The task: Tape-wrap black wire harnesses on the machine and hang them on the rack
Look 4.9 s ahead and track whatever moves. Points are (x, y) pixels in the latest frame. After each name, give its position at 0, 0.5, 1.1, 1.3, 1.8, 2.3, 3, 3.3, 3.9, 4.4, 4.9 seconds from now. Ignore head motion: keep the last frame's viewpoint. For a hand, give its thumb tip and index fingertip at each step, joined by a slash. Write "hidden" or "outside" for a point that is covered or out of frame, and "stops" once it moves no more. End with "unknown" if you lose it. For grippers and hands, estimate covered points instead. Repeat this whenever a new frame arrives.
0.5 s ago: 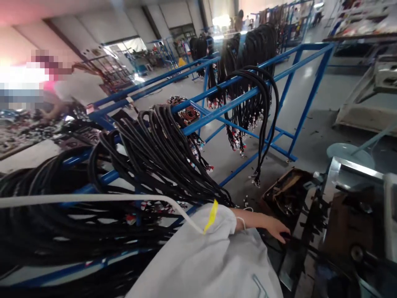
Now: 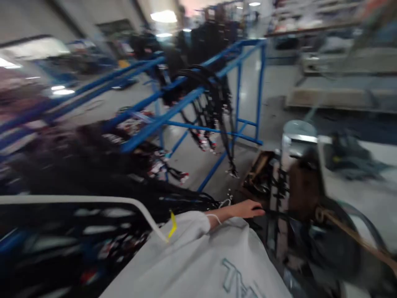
black tape-wrapped wire harness: (273, 214) (287, 218) (294, 222) (298, 220) (309, 226) (282, 215) (281, 218) (281, 219) (297, 227) (293, 218) (309, 227)
left hand: (264, 215)/(261, 217) (280, 215)/(273, 217) (290, 218)/(278, 221) (294, 216)/(292, 211) (306, 228)/(306, 214) (271, 217)/(265, 215) unknown

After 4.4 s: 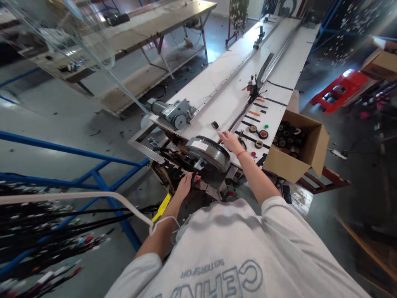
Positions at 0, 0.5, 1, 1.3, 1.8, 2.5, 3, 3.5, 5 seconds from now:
black scissors: (241, 140) (243, 145) (236, 181) (205, 176) (247, 174) (236, 153) (236, 153) (236, 153) hidden
black tape-wrapped wire harness: (196, 174) (203, 166) (221, 129) (222, 130) (220, 133) (220, 134) (223, 138) (223, 133) (225, 135)
left hand: (192, 171)/(197, 175) (205, 168)/(199, 168) (191, 160)/(189, 157) (185, 160)/(175, 146) (189, 164)/(194, 161) (200, 166)/(198, 161) (193, 184)/(192, 188) (191, 183)/(191, 187) (194, 191)/(194, 192)
right hand: (221, 135)/(222, 134) (226, 140)/(232, 138) (231, 179)/(224, 182) (199, 165)/(200, 181) (240, 166)/(242, 180) (260, 132)/(266, 128) (261, 133)/(266, 129) (260, 132)/(266, 128) (226, 156)/(230, 147)

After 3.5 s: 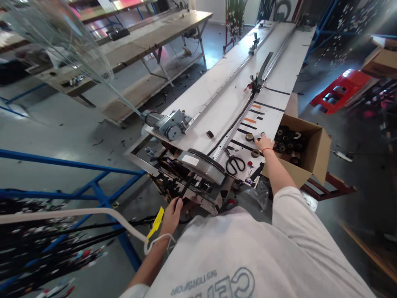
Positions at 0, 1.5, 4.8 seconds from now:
left hand: (184, 198)/(185, 200) (189, 204)/(189, 205) unknown
right hand: (257, 139)/(263, 134) (220, 168)/(224, 158) unknown

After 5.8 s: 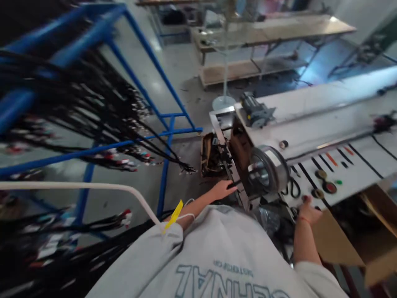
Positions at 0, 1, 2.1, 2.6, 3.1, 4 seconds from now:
black tape-wrapped wire harness: (297, 156) (296, 158) (295, 160) (300, 160) (302, 157) (308, 155)
left hand: (236, 188)/(234, 189) (223, 190)/(219, 191) (235, 182)/(232, 184) (241, 181)/(234, 189) (238, 193)/(232, 193) (236, 182)/(234, 178)

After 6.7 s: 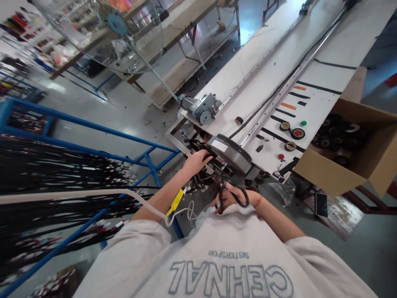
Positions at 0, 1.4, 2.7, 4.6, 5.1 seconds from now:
black scissors: (228, 191) (277, 150) (277, 150) hidden hidden
black tape-wrapped wire harness: (264, 104) (266, 100) (247, 142) (199, 175) (198, 182)
left hand: (211, 157)/(209, 156) (208, 162)/(213, 153) (213, 190)/(211, 196) (178, 192)/(185, 201) (191, 189)/(195, 203)
right hand: (227, 183)/(223, 200) (238, 183)/(238, 177) unknown

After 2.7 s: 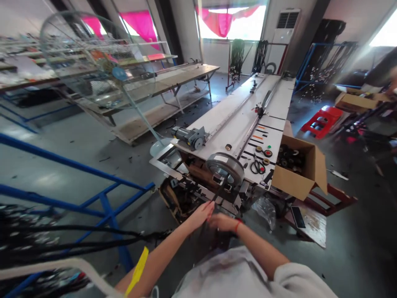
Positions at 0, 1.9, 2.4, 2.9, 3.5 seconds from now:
black tape-wrapped wire harness: (239, 154) (200, 189) (202, 192) (136, 270) hidden
left hand: (216, 198)/(212, 209) (182, 206)/(186, 220) (197, 199)/(199, 217) unknown

